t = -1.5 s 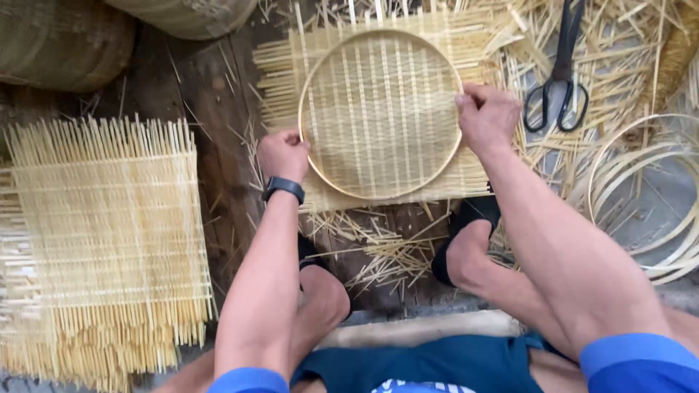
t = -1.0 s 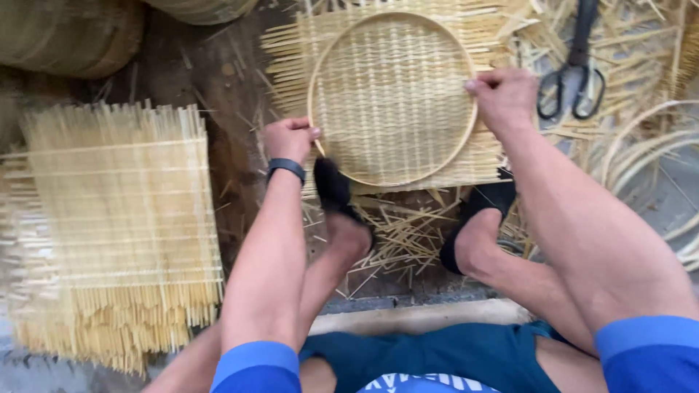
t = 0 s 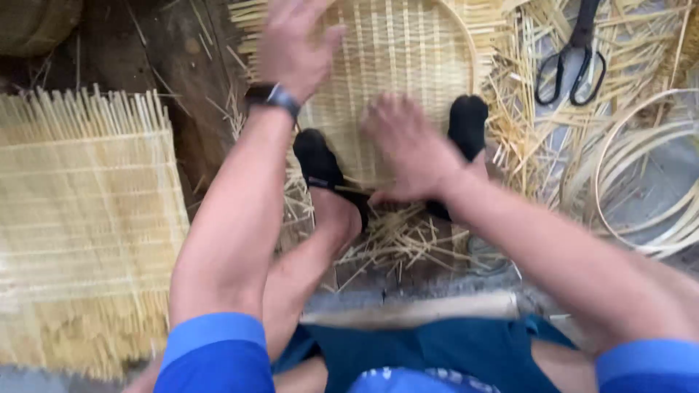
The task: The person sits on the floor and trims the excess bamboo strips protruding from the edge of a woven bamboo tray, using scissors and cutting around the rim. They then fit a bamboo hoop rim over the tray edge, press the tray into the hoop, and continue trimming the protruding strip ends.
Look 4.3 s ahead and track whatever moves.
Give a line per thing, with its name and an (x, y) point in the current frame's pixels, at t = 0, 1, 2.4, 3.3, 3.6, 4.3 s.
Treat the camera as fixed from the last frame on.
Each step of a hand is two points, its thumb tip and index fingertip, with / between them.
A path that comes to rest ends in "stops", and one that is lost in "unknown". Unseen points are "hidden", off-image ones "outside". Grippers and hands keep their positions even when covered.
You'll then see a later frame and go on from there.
woven bamboo mat (tray body): (384, 85) (390, 86) (388, 114) (399, 96) (383, 105) (393, 114)
bamboo hoop rim: (384, 87) (390, 98) (388, 117) (399, 96) (383, 105) hidden
left hand: (342, 32)/(327, 4) outside/(361, 4) (326, 31)/(322, 46) (270, 92)/(269, 103) (300, 87)/(301, 94) (268, 91)/(286, 88)
right hand: (376, 198)/(361, 112) outside outside/(393, 16) (632, 155)/(636, 137) (467, 118)/(477, 120) (522, 89)/(507, 114)

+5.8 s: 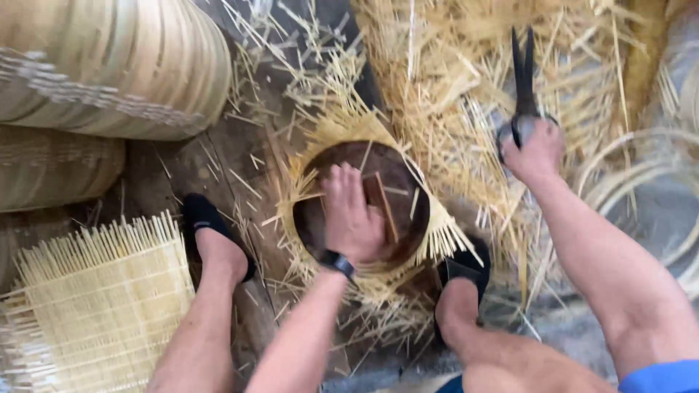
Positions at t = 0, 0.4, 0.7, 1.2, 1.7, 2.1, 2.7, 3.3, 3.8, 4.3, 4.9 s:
woven bamboo mat (tray body): (363, 205) (361, 199) (365, 203) (366, 203) (368, 206) (367, 212) (368, 208) (365, 210) (360, 218) (360, 221) (356, 216)
bamboo hoop rim: hidden hidden hidden hidden hidden hidden (368, 208) (366, 210) (362, 218) (361, 221) (356, 216)
dark round wooden mold: (362, 205) (362, 199) (366, 203) (367, 202) (369, 207) (367, 213) (368, 209) (366, 211) (361, 219) (361, 221) (356, 217)
black scissors: (526, 107) (525, 128) (489, 199) (454, 160) (443, 155) (445, 150) (420, 148) (421, 149) (402, 152) (401, 159) (429, 149)
left hand: (372, 208)/(351, 168) (394, 214)/(370, 169) (400, 213)/(374, 173) (401, 212)/(373, 171) (393, 224)/(389, 179) (390, 235)/(396, 192) (379, 243)/(401, 211) (365, 260)/(392, 236) (398, 217)/(346, 194) (393, 239)/(355, 195) (368, 249)/(377, 206)
right hand: (511, 141)/(535, 121) (512, 170)/(524, 166) (484, 215)/(511, 204) (467, 166)/(491, 161) (465, 165)/(480, 147) (473, 161)/(486, 142) (445, 153)/(461, 138) (453, 151)/(466, 141) (428, 171)/(444, 142) (425, 166)/(439, 143) (464, 149)/(469, 146)

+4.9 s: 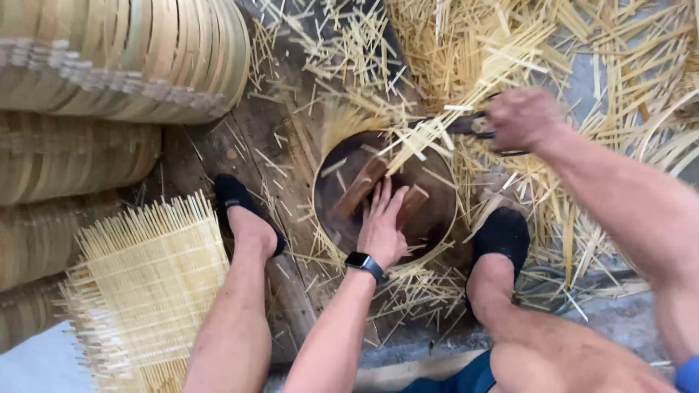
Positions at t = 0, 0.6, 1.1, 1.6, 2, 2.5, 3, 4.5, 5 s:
woven bamboo mat (tray body): (384, 196) (386, 199) (386, 205) (378, 207) (377, 205) (379, 209) (379, 209) (386, 209) (397, 206)
bamboo hoop rim: (384, 196) (386, 199) (386, 205) (378, 207) (377, 205) (379, 209) (379, 209) (386, 209) (397, 206)
black scissors: (463, 124) (461, 128) (481, 116) (451, 125) (418, 136) (559, 37) hidden (538, 101) (543, 103)
left hand: (395, 230)/(404, 186) (393, 239)/(414, 204) (384, 248)/(410, 231) (367, 256)/(386, 246) (418, 207)/(369, 186) (361, 108)/(374, 120) (444, 156)/(419, 139) (376, 140)/(367, 140) (419, 138)/(410, 137)
right hand: (502, 123)/(509, 120) (497, 121)/(509, 121) (514, 129)/(533, 119) (496, 120)/(508, 129) (468, 129)/(471, 124) (556, 62)/(599, 59) (559, 124)/(587, 111) (514, 151)/(540, 125) (461, 179)/(466, 182)

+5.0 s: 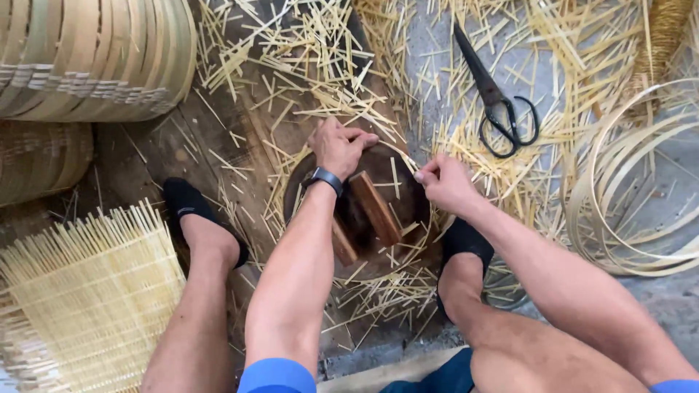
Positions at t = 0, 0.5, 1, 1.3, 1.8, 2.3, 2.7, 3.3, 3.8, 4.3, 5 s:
woven bamboo mat (tray body): (356, 207) (353, 210) (358, 201) (362, 204) (360, 184) (355, 199) (290, 182) (344, 136) (245, 167) (340, 179) (349, 155)
bamboo hoop rim: (356, 207) (353, 210) (358, 201) (362, 204) (360, 184) (355, 199) (293, 181) (346, 143) (245, 167) (340, 179) (349, 155)
dark round wooden mold: (356, 209) (352, 211) (354, 205) (359, 209) (356, 191) (347, 210) (292, 203) (350, 187) (392, 203) (358, 194) (342, 211)
left hand: (375, 136)/(366, 135) (287, 195)/(282, 191) (285, 212)/(279, 217) (308, 242)/(311, 248) (372, 250)/(362, 254) (327, 245)/(334, 243) (267, 234)/(264, 231) (288, 192)/(284, 150) (115, 167)/(143, 156) (244, 153)/(259, 153) (406, 239)/(408, 209)
right hand: (420, 177)/(425, 179) (414, 199)/(426, 194) (421, 198)/(431, 196) (425, 191)/(435, 192) (430, 178)/(435, 179) (363, 220)/(367, 186) (319, 200)/(335, 158) (368, 183)/(367, 156) (419, 220)/(418, 193) (412, 225)/(402, 206) (443, 208)/(444, 204)

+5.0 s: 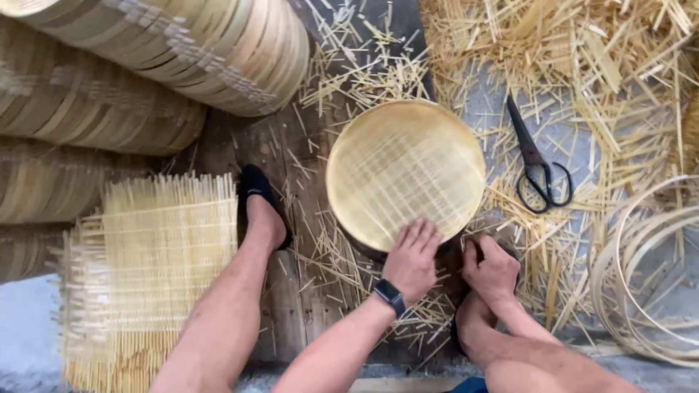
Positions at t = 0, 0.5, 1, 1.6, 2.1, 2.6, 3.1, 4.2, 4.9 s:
woven bamboo mat (tray body): (405, 177) (403, 152) outside outside outside hidden hidden hidden hidden
bamboo hoop rim: (405, 177) (403, 152) outside outside outside hidden hidden hidden hidden
dark round wooden mold: (395, 207) (395, 207) (395, 207) (395, 207) (395, 207) (439, 164) (566, 316) hidden (647, 281)
left hand: (434, 259)/(442, 233) (372, 221)/(383, 209) outside outside (231, 232)/(222, 200) (244, 284)/(236, 253) (263, 289)/(261, 263) (266, 234)/(271, 214) (332, 357)/(345, 277)
right hand: (469, 243)/(471, 240) (470, 239)/(474, 240) (483, 240)/(486, 236) (481, 240)/(485, 235) (480, 238)/(485, 233) (496, 145)/(505, 149) (621, 257)/(653, 271) (651, 268)/(669, 290) outside

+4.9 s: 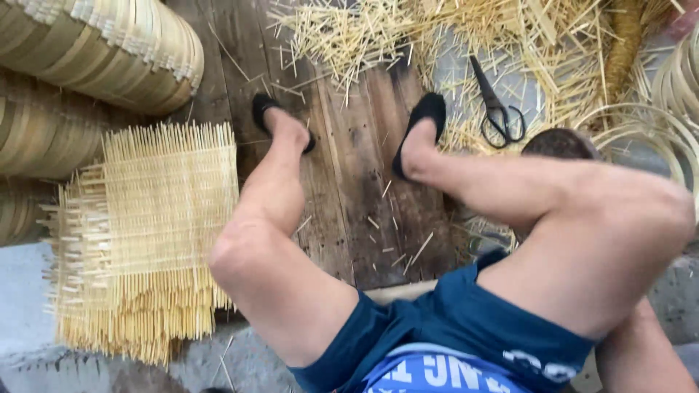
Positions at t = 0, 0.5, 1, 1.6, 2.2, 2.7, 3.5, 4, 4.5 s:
dark round wooden mold: (560, 153) hidden hidden (316, 111) (320, 98) hidden hidden hidden hidden
square woven bamboo mat: (170, 213) (170, 213) (170, 213) (140, 209) (132, 81) (353, 119) (346, 136) (358, 120) (358, 120)
bamboo hoop rim: hidden hidden hidden hidden hidden hidden (626, 157) (560, 56) (413, 68)
left hand: (343, 67)/(341, 73) (329, 312)/(312, 298) (280, 241)/(247, 231) (230, 228)/(176, 219) (154, 169)/(162, 152) (325, 177)/(308, 157) (295, 163)/(287, 161) (438, 79)/(432, 33) (289, 82)/(308, 101)

